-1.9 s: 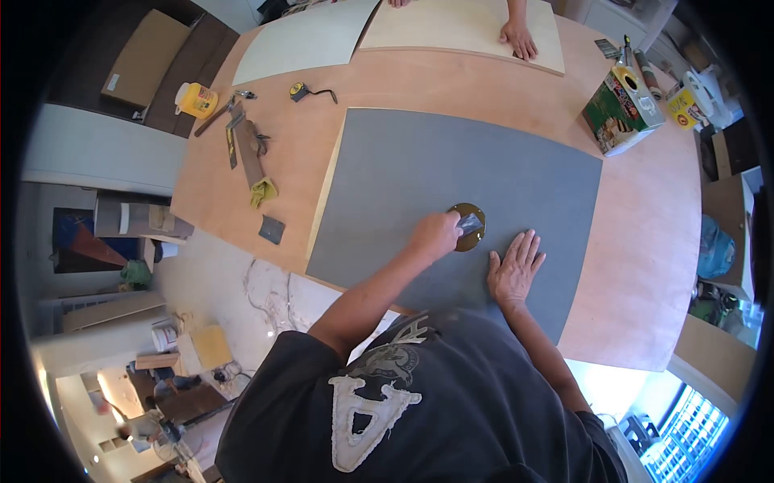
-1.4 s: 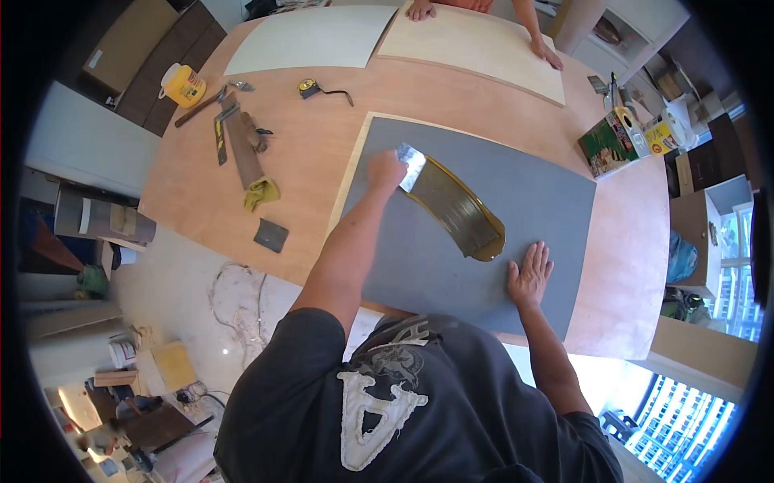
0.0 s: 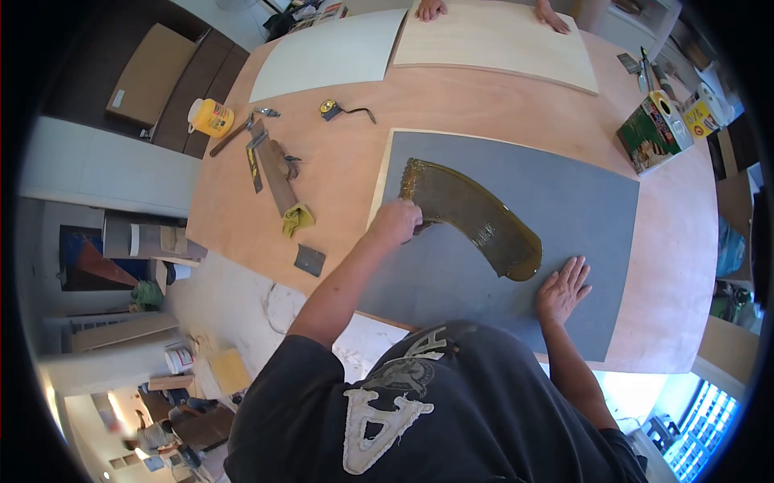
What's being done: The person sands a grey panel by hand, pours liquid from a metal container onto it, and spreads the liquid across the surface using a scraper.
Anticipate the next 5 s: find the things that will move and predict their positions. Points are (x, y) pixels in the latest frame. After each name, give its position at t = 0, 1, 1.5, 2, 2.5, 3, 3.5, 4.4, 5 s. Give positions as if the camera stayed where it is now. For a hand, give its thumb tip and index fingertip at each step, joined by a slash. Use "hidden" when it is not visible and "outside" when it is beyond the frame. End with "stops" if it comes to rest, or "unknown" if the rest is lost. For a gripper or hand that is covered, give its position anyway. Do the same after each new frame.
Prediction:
metal scraper: (420, 225) (416, 177) (412, 162) (420, 153) (420, 152) (425, 149) (427, 165) (423, 144) (412, 134)
left hand: (415, 221)/(416, 219) (408, 191)/(410, 187) (400, 173)/(401, 162) (408, 162)/(410, 157) (407, 160)/(410, 152) (412, 156)/(416, 148) (413, 172)/(417, 169) (410, 153)/(414, 143) (398, 136)/(404, 133)

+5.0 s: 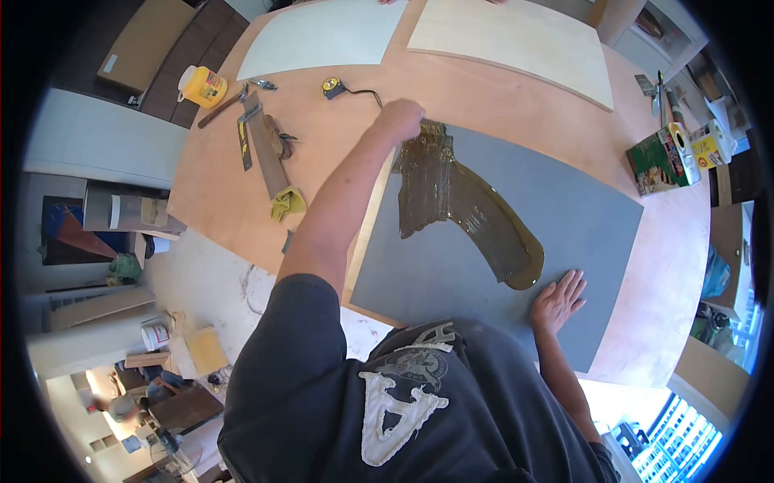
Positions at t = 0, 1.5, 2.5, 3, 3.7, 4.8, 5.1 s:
metal scraper: (424, 126) hidden (408, 156) (419, 170) (428, 258) (408, 282) (410, 285)
left hand: (409, 125)/(416, 123) (405, 181)/(403, 176) (434, 145)/(427, 141) (447, 159)/(445, 156) (423, 268)/(418, 264) (411, 309)/(409, 300) (411, 311)/(409, 300)

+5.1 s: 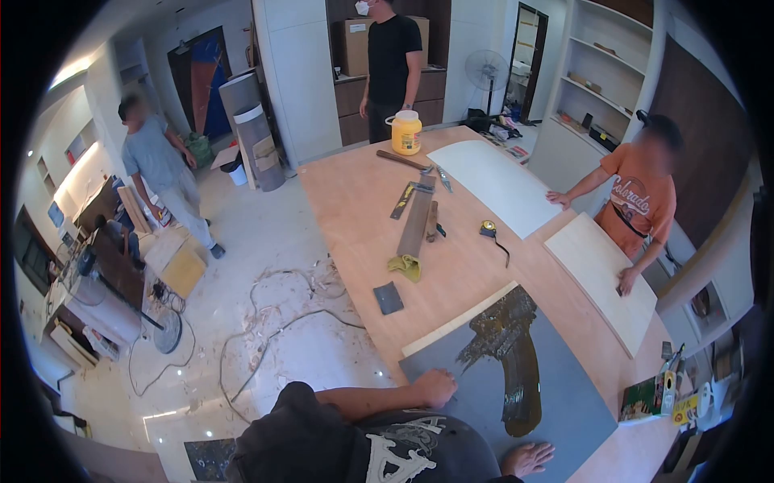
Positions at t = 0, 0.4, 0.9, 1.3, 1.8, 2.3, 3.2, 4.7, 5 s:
metal scraper: (456, 379) (456, 379) (461, 364) (465, 352) (470, 336) (465, 345) (456, 359) stops
left hand: (441, 396)/(445, 389) (442, 395)/(444, 389) (443, 395)/(444, 390) (440, 398)/(442, 391) (466, 339)/(464, 336) (490, 328)/(494, 326) (446, 365)/(445, 363) stops

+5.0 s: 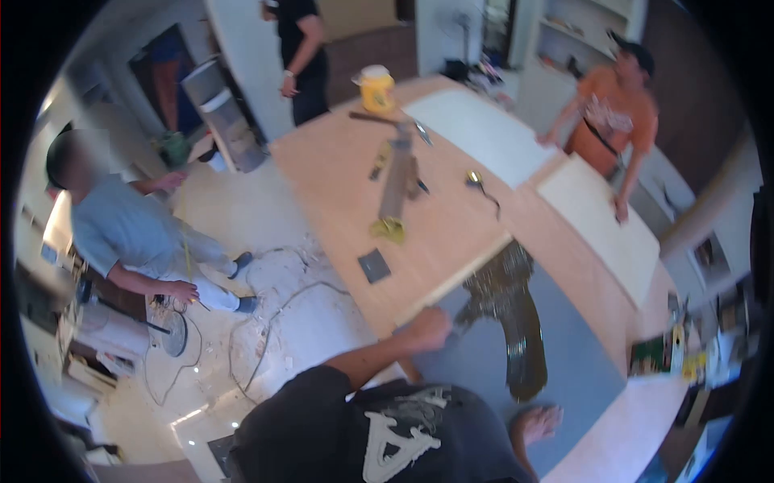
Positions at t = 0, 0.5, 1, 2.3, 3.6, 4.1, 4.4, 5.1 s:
metal scraper: (456, 327) (496, 268) (525, 257) (449, 323) (441, 328) (437, 329) (440, 337) (439, 330)
left hand: (440, 335)/(438, 330) (489, 266)/(492, 264) (512, 251)/(513, 255) (438, 332)/(434, 331) (430, 342)/(430, 339) stops

